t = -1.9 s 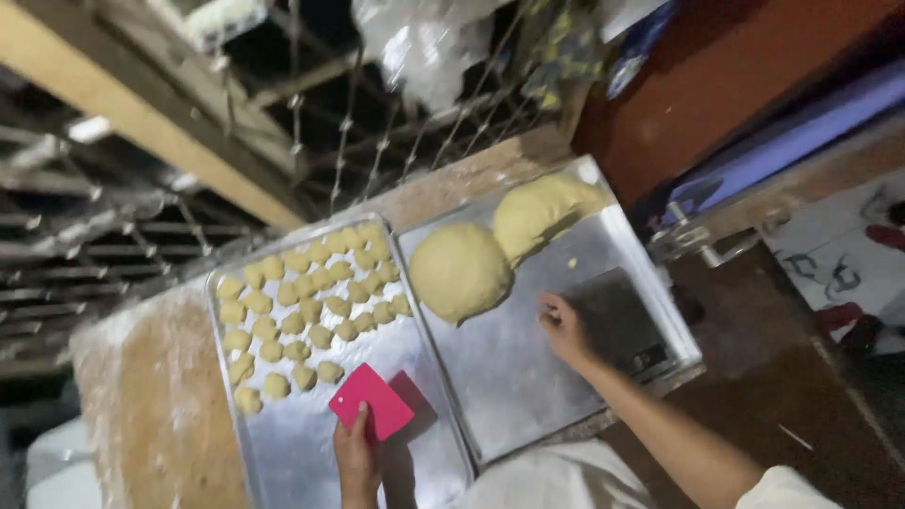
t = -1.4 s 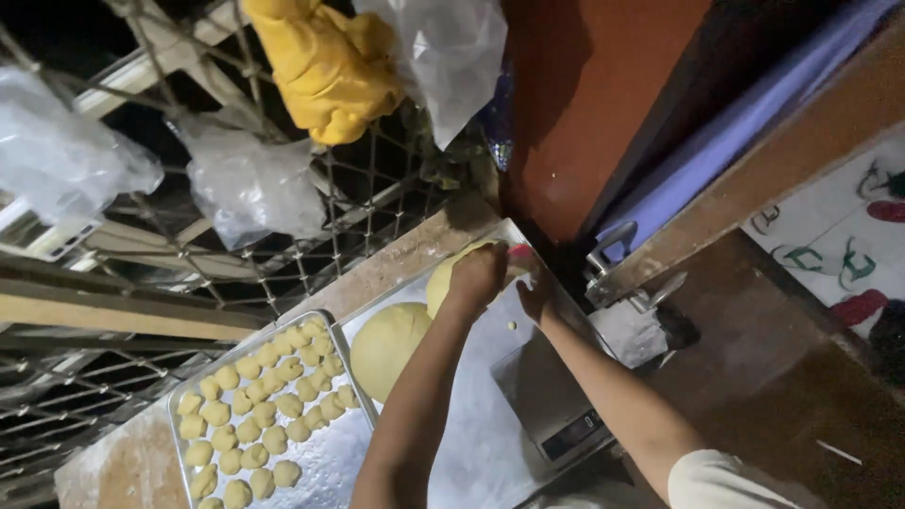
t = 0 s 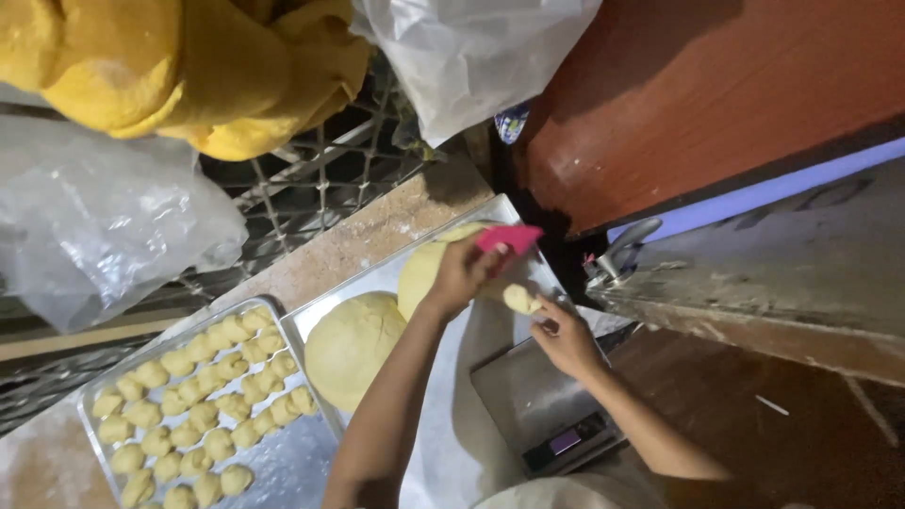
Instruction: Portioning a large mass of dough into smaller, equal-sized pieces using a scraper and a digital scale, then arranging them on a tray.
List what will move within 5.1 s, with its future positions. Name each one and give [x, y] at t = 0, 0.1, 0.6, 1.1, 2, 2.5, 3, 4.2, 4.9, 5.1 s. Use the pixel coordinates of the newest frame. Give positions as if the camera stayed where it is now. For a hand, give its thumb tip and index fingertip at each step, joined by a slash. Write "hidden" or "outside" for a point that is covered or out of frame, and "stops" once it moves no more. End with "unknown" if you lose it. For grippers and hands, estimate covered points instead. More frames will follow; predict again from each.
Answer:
pink dough scraper: [508, 242] [474, 248] [477, 275] [506, 272] [439, 352] outside [469, 500] [532, 427] [486, 429] [447, 463]
thick strip of dough: [512, 293] [505, 295] [490, 286] [520, 332] [529, 399] [418, 480] [417, 459] [410, 456] stops
small dough portion: hidden hidden hidden hidden hidden hidden hidden [540, 404] [522, 393] [522, 393]
tiny dough scrap: hidden hidden hidden hidden hidden hidden hidden hidden [539, 356] [498, 321]
left hand: [506, 246]/[506, 247] [472, 255]/[465, 259] [466, 288]/[473, 272] [500, 287]/[500, 263] [436, 354]/[426, 339] outside outside/[454, 492] [543, 463]/[522, 424] [491, 434]/[482, 423] [440, 470]/[438, 455]
right hand: [534, 326]/[539, 294] [533, 335]/[536, 310] [506, 303]/[508, 285] [503, 334]/[513, 326] [513, 393]/[517, 382] outside/[429, 476] [475, 501]/[473, 474] [558, 433]/[564, 403] [541, 384]/[548, 359] [502, 343]/[506, 308]

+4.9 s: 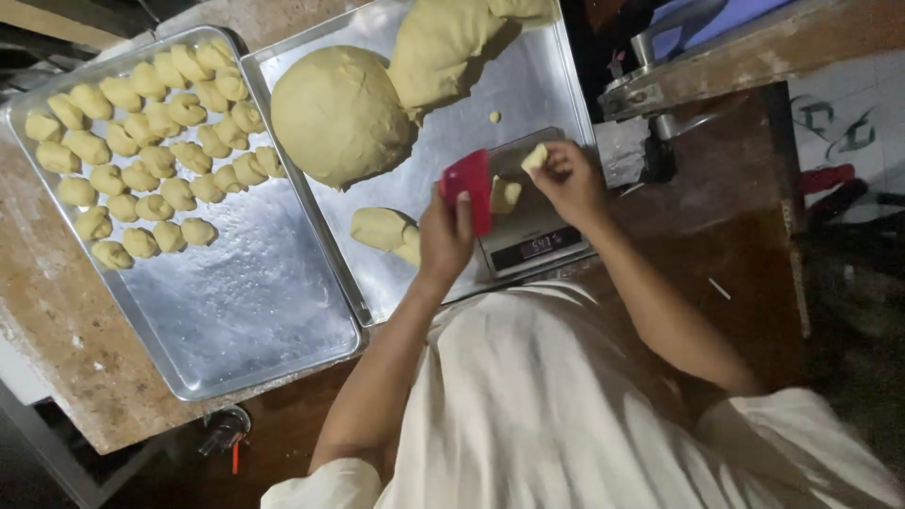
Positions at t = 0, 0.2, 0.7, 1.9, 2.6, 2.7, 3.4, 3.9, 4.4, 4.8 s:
pink dough scraper: [468, 191] [421, 218] [497, 216] [399, 262] [415, 273] [412, 288] [373, 307] [281, 323] [235, 302] [219, 302]
small dough portion: [505, 195] [505, 195] [505, 195] [505, 195] [493, 237] [495, 230] [514, 212] [528, 191] [518, 200] [505, 216]
tiny dough scrap: [534, 160] [499, 116] stops
left hand: [473, 194]/[464, 187] [414, 219]/[412, 212] [497, 217]/[491, 214] [392, 267]/[387, 252] [407, 278]/[405, 261] [405, 291]/[401, 274] [368, 311]/[363, 297] [272, 331]/[277, 318] [220, 307]/[222, 298] [204, 306]/[209, 295]
right hand: [533, 174]/[547, 150] [501, 128]/[515, 85] [532, 201]/[527, 193] [501, 111]/[499, 108] [493, 248]/[488, 241] [493, 265]/[484, 237] [510, 237]/[504, 228] [527, 198]/[521, 187] [488, 213]/[491, 195] [469, 231]/[496, 193]

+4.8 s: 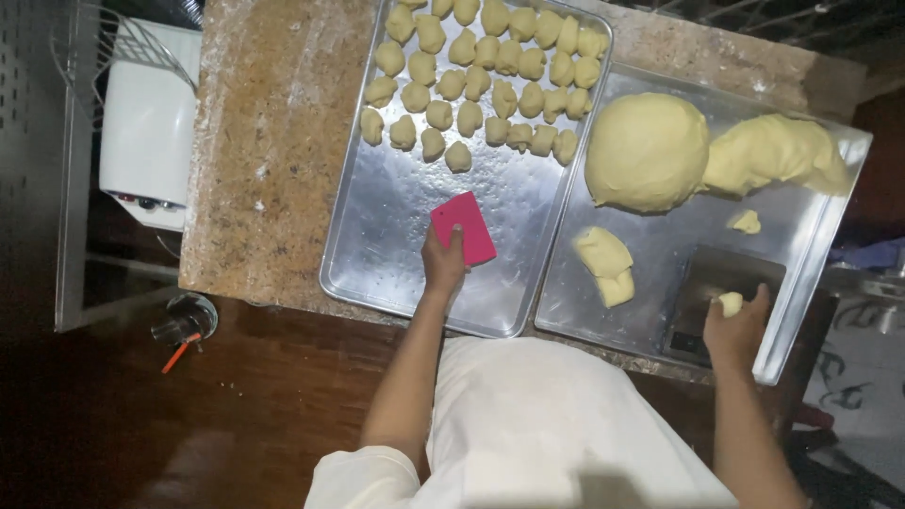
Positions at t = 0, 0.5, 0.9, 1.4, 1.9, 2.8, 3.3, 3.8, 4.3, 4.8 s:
pink dough scraper: [462, 229] [452, 197] [451, 199] [451, 218] [468, 233] [674, 298] [628, 303] [665, 307] [661, 306] [663, 277]
small dough portion: [730, 304] [559, 191] [489, 166] stops
left hand: [457, 225]/[448, 216] [445, 189]/[443, 191] [443, 191]/[442, 191] [449, 213]/[444, 209] [466, 231]/[455, 220] [659, 303]/[669, 287] [639, 304]/[618, 274] [665, 307]/[653, 286] [662, 311]/[654, 306] [654, 299]/[650, 269]
right hand: [719, 301]/[767, 286] [552, 196]/[560, 183] [481, 171]/[502, 160] [483, 175]/[496, 154] [590, 220]/[599, 196] [642, 315]/[645, 296] [724, 318]/[750, 304] [653, 290]/[661, 266] [652, 292]/[647, 281] [647, 314]/[646, 296]

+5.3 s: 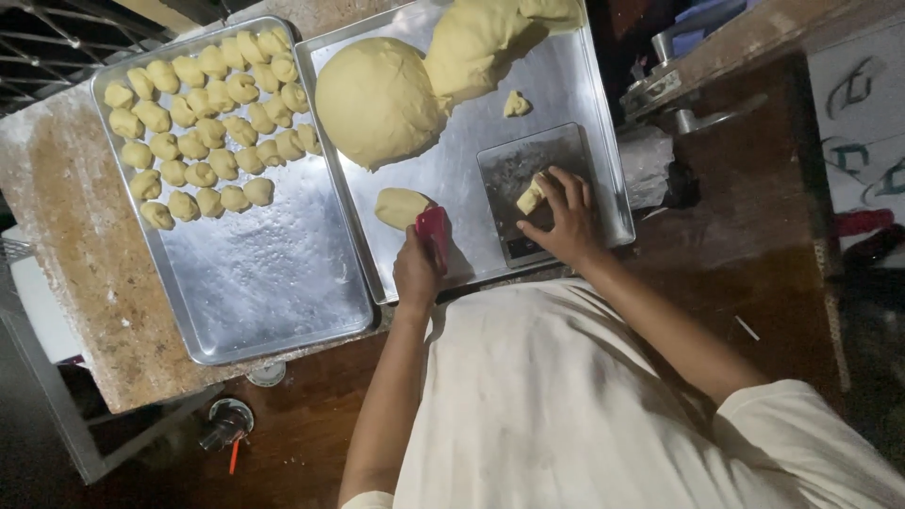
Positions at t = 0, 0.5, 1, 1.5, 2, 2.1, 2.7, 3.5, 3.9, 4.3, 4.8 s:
pink dough scraper: [433, 235] [441, 230] [443, 225] [438, 226] [435, 231] [431, 231] [329, 253] [245, 298] [293, 240] [400, 232] [422, 213]
small dough portion: [533, 195] [536, 195] [536, 195] [550, 171] [549, 178] [547, 179] [505, 191] [275, 188] [286, 181] stops
left hand: [432, 246]/[424, 234] [439, 246]/[432, 230] [437, 242]/[432, 231] [434, 246]/[429, 230] [432, 245]/[422, 229] [431, 240]/[420, 231] [318, 255]/[323, 240] [235, 298]/[232, 292] [291, 238]/[294, 238] [386, 245]/[392, 231] [408, 221]/[416, 210]
right hand: [522, 224]/[537, 181] [625, 173]/[634, 156] [557, 193]/[557, 186] [561, 164]/[567, 159] [560, 168]/[563, 156] [557, 169]/[555, 163] [488, 205]/[499, 186] [247, 203]/[247, 181] [395, 200]/[400, 183] [428, 245]/[426, 220] [437, 247]/[442, 222]

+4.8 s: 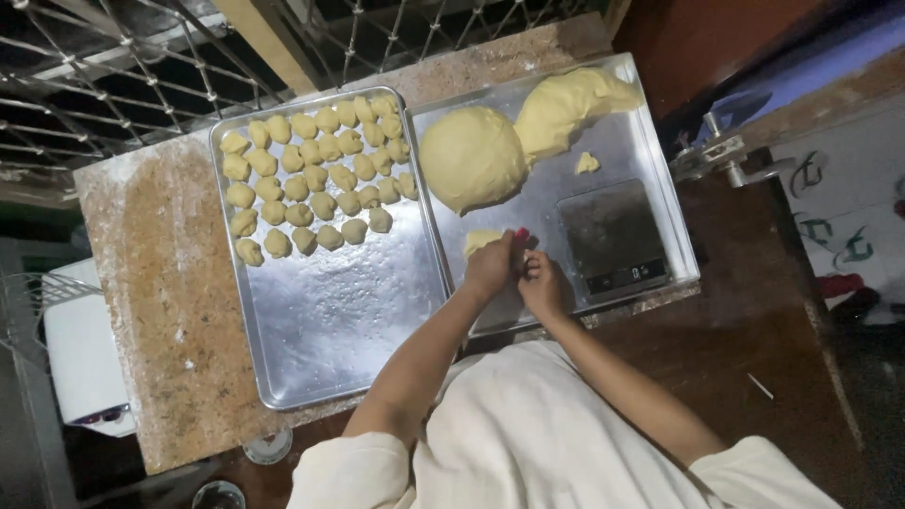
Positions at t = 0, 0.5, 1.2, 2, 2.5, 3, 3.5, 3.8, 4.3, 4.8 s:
pink dough scraper: [520, 243] [462, 274] [510, 262] [519, 211] [531, 257] [535, 260] [534, 270] [554, 260] [645, 245] [566, 231]
small dough portion: hidden [612, 235] [610, 236] [610, 236] [618, 233] [646, 226] [646, 226] [632, 231] stops
left hand: [509, 250]/[513, 241] [461, 267]/[456, 256] [509, 257]/[501, 252] [522, 228]/[512, 218] [529, 262]/[523, 260] [536, 265]/[528, 262] [534, 276]/[524, 270] [554, 264]/[544, 251] [632, 253]/[634, 238] [564, 235]/[557, 227]
right hand: [522, 279]/[527, 256] [603, 240]/[627, 223] [663, 215]/[665, 200] [529, 244]/[520, 231] [619, 248]/[623, 230] [718, 189]/[731, 170] [675, 216]/[676, 205] [633, 244]/[636, 232] [643, 260]/[639, 263] [599, 260]/[595, 252]

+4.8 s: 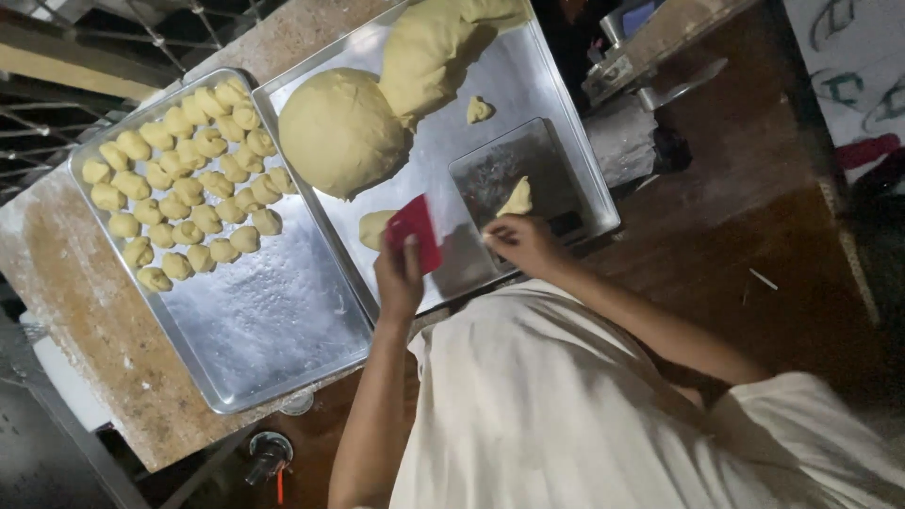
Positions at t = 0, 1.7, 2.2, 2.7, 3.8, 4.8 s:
pink dough scraper: [414, 235] [375, 313] [368, 311] [345, 318] [244, 323] [244, 323]
small dough portion: [516, 198] hidden hidden hidden [285, 246] [319, 275]
left hand: [412, 240]/[409, 229] [372, 315]/[370, 303] [367, 313]/[361, 295] [342, 321]/[328, 297] [222, 298]/[206, 290] [208, 260]/[200, 248]

